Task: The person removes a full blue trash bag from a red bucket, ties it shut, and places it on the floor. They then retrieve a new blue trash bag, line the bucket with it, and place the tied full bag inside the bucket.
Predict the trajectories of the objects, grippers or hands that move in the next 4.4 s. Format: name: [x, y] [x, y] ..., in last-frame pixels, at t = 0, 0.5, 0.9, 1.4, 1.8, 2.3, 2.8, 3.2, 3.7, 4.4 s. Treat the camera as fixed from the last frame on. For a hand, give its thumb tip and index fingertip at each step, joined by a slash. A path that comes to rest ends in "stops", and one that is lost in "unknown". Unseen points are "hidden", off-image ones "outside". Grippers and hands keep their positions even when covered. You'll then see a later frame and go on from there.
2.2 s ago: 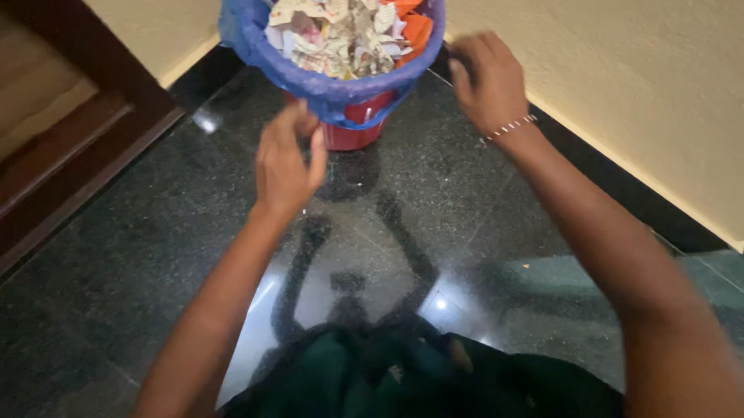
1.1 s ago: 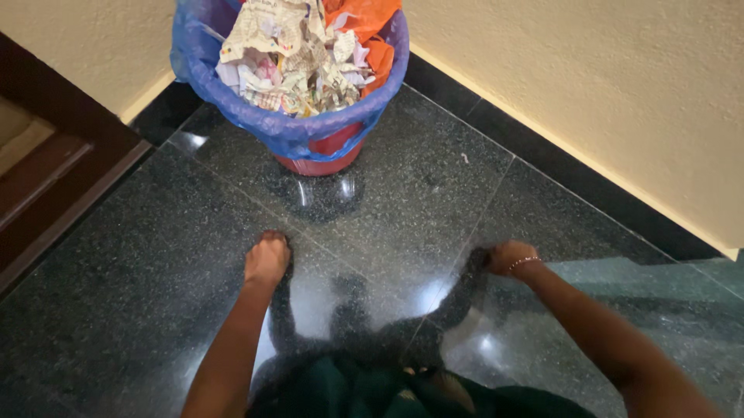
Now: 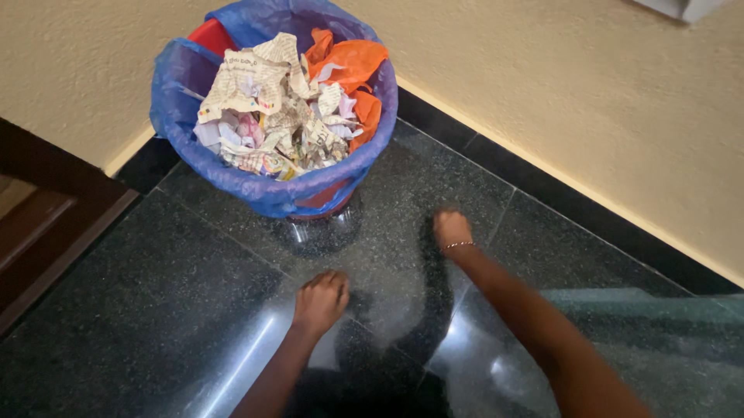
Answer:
left hand: [343, 288]/[342, 281] [330, 257]/[327, 253] [245, 156]/[219, 126] [192, 157]/[176, 148] [227, 131]/[174, 93] [266, 89]/[221, 38] outside outside unknown
right hand: [437, 220]/[441, 221] [387, 210]/[397, 207] [329, 94]/[325, 83] [341, 123]/[337, 113] [342, 144]/[337, 129] [284, 46]/[280, 19] outside outside unknown

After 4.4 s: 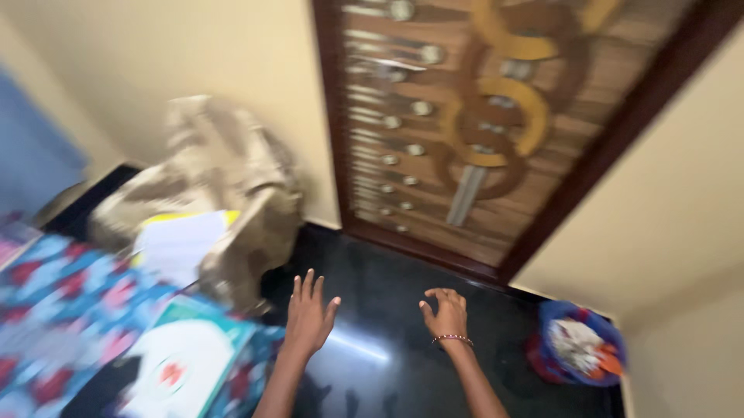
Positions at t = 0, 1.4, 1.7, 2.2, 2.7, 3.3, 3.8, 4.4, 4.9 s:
empty blue plastic bag: hidden outside outside [142, 390] [218, 366] [394, 394] outside outside outside
black cloth: hidden [160, 397] [154, 394] [187, 373] [89, 400] [89, 400] hidden hidden hidden
left hand: [337, 301]/[318, 278] outside outside/[159, 417] [90, 411]/[79, 402] [193, 396]/[199, 378] [328, 396]/[331, 386] outside [616, 406]/[606, 396] [641, 361]/[627, 353]
right hand: [422, 305]/[429, 293] outside/[138, 407] outside/[145, 417] [226, 361]/[220, 351] [215, 373]/[210, 338] [398, 407]/[403, 385] outside outside outside

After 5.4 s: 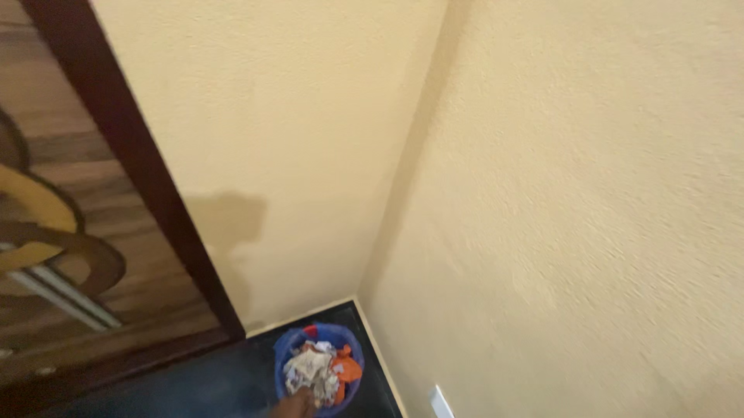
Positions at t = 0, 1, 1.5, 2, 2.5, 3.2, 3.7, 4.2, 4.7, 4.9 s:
full blue trash bag: [319, 369] [319, 369] [328, 357] [328, 357] [329, 351] [326, 354] [321, 369] stops
left hand: [321, 394]/[317, 385] [319, 354]/[315, 335] [302, 327]/[297, 327] [308, 321]/[303, 315] [286, 335]/[280, 338] [291, 329]/[292, 327] [309, 332]/[310, 330] [309, 332]/[310, 328] [303, 328]/[305, 325] [301, 326]/[303, 323]
right hand: outside/[420, 416] [356, 342]/[360, 336] [347, 311]/[351, 309] [344, 319]/[345, 316] [365, 332]/[377, 334] [364, 320]/[370, 321] [328, 340]/[329, 330] [350, 340]/[354, 326] [351, 369]/[363, 362] [344, 368]/[343, 360]

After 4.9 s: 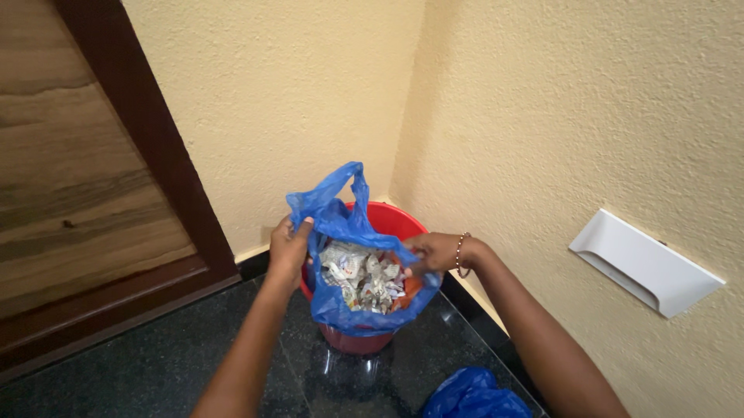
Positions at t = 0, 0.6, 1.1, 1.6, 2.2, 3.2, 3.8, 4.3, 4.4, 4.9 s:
full blue trash bag: [366, 271] [367, 280] [386, 265] [391, 265] [387, 262] [379, 271] [375, 256] [370, 251] [371, 251] [374, 266]
left hand: [310, 219]/[312, 217] [368, 238]/[365, 236] [331, 235]/[324, 222] [366, 229]/[353, 211] [335, 225]/[333, 228] [351, 219]/[341, 214] [344, 213]/[328, 199] [311, 211]/[309, 201] [314, 209]/[322, 206] [357, 233]/[361, 225]
right hand: [407, 275]/[400, 264] [367, 253]/[366, 238] [401, 212]/[391, 212] [411, 191]/[399, 195] [404, 194]/[413, 174] [349, 236]/[360, 197] [368, 223]/[375, 221] [389, 243]/[384, 230] [391, 227]/[384, 219] [385, 219]/[387, 201]

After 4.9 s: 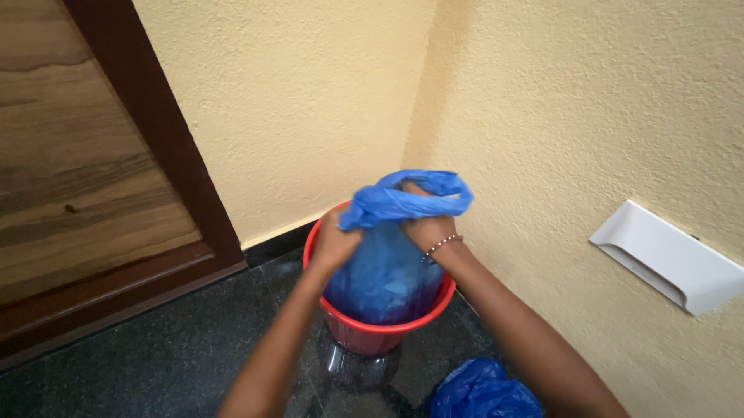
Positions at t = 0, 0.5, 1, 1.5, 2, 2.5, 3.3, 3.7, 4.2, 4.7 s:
full blue trash bag: [381, 255] [381, 248] [382, 259] [380, 266] [393, 249] [392, 214] [305, 193] [209, 269] [206, 328] [196, 307]
left hand: [364, 221]/[369, 212] [340, 199]/[344, 194] [396, 228]/[396, 207] [389, 209]/[390, 199] [393, 235]/[369, 182] [408, 204]/[370, 137] [320, 179]/[294, 113] [205, 235]/[172, 196] [181, 289]/[168, 261] [111, 260]/[115, 243]
right hand: [393, 207]/[396, 189] [414, 171]/[407, 187] [409, 157]/[393, 170] [371, 253]/[374, 220] [398, 191]/[398, 182] [424, 145]/[423, 127] [373, 118]/[359, 97] [242, 201]/[234, 182] [186, 282]/[182, 264] [238, 222]/[241, 227]

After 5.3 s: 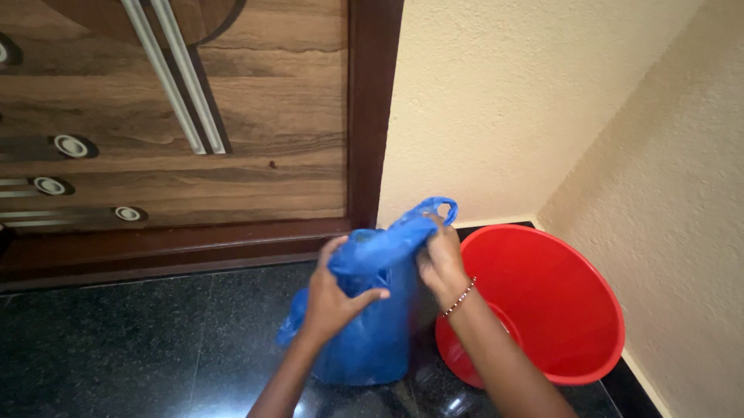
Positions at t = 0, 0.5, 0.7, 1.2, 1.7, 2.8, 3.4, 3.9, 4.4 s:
full blue trash bag: [363, 311] [353, 306] [351, 319] [342, 316] [360, 333] [376, 338] [377, 334] [367, 322] [364, 336]
left hand: [378, 291]/[345, 246] [311, 250]/[299, 233] [311, 249]/[294, 234] [382, 289]/[376, 262] [368, 276]/[363, 252] [371, 288]/[363, 249] [374, 288]/[367, 269] [323, 240]/[331, 249] [259, 264]/[269, 273]
right hand: [426, 215]/[416, 214] [401, 247]/[434, 260] [374, 291]/[395, 323] [362, 225]/[347, 238] [359, 291]/[359, 289] [389, 264]/[381, 273] [390, 248]/[373, 267] [378, 248]/[370, 270] [408, 282]/[419, 282]

